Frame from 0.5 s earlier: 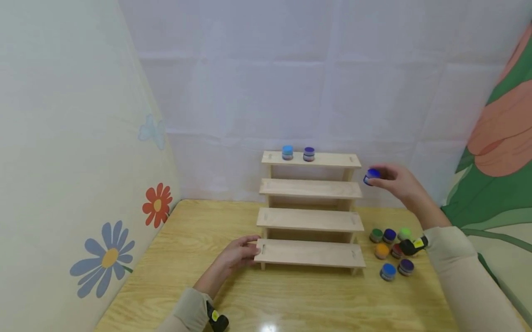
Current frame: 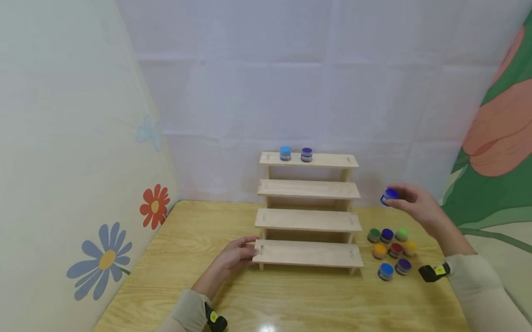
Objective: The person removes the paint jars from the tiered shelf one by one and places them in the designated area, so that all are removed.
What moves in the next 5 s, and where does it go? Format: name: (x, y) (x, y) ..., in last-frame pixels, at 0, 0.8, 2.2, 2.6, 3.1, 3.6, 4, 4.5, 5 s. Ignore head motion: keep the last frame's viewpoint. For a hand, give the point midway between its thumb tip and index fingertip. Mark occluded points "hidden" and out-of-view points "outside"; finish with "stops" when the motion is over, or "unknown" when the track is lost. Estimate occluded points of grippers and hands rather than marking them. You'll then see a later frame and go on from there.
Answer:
dark blue paint jar: (389, 197) (410, 223) (420, 258) (419, 262) (419, 264) stops
right hand: (367, 192) (388, 218) (397, 254) (395, 257) (395, 259) (395, 259) (395, 235) (361, 190) (334, 165)

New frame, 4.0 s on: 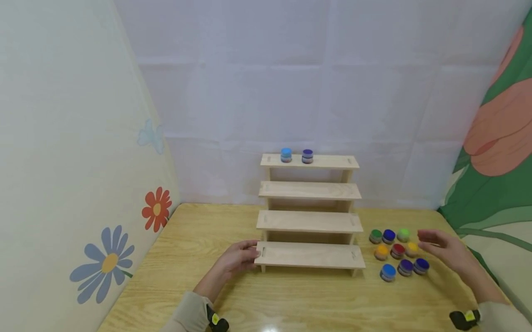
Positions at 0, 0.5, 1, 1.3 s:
right hand: (396, 235) (362, 191) (335, 166) (320, 159)

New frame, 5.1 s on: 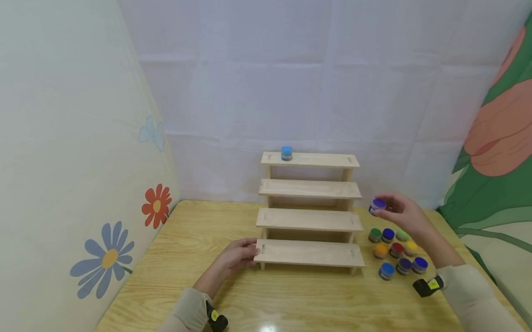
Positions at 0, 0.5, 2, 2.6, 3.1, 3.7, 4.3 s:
purple paint jar: (377, 207) (389, 233) (394, 291) (393, 295) stops
right hand: (355, 203) (367, 229) (372, 286) (370, 289) (362, 253) (329, 202) (304, 172)

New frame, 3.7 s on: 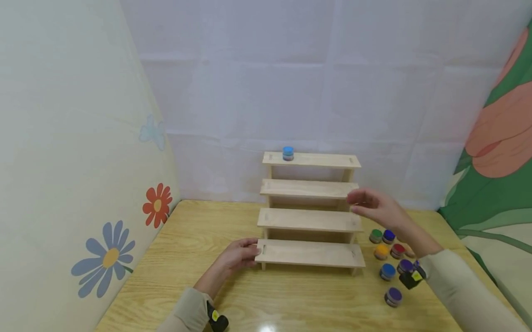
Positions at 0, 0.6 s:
right hand: (330, 202) (305, 172)

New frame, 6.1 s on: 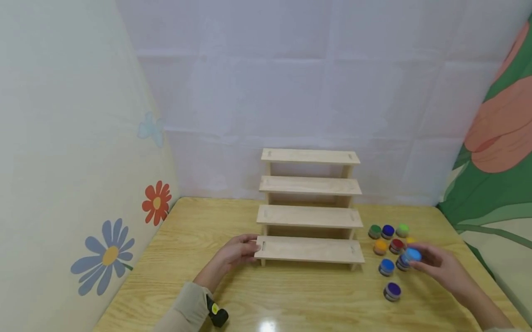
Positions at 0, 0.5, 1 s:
light blue paint jar: (410, 257) (414, 273) (413, 283)
right hand: (389, 250) (391, 267) (390, 276)

